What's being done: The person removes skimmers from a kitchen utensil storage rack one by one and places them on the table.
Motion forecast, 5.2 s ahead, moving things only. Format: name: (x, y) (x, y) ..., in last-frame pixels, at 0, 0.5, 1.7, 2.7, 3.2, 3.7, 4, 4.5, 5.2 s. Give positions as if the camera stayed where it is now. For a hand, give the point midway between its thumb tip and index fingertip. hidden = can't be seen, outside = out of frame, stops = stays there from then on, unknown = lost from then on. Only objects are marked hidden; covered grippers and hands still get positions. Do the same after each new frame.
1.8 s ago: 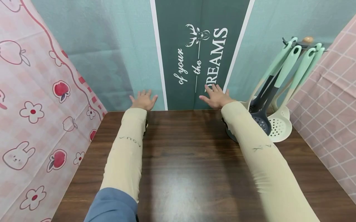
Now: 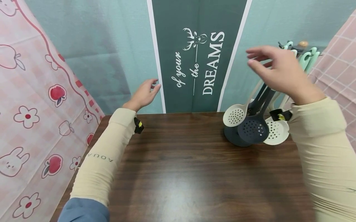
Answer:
left hand: (162, 82) (184, 74) (249, 90) (260, 102) (259, 103) (258, 97) (257, 95) (257, 93) (256, 92)
right hand: (252, 54) (332, 19) (325, 45) unknown

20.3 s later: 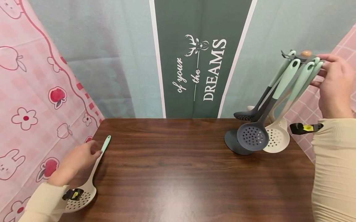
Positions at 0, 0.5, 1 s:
left hand: (100, 151) (106, 148) (112, 146)

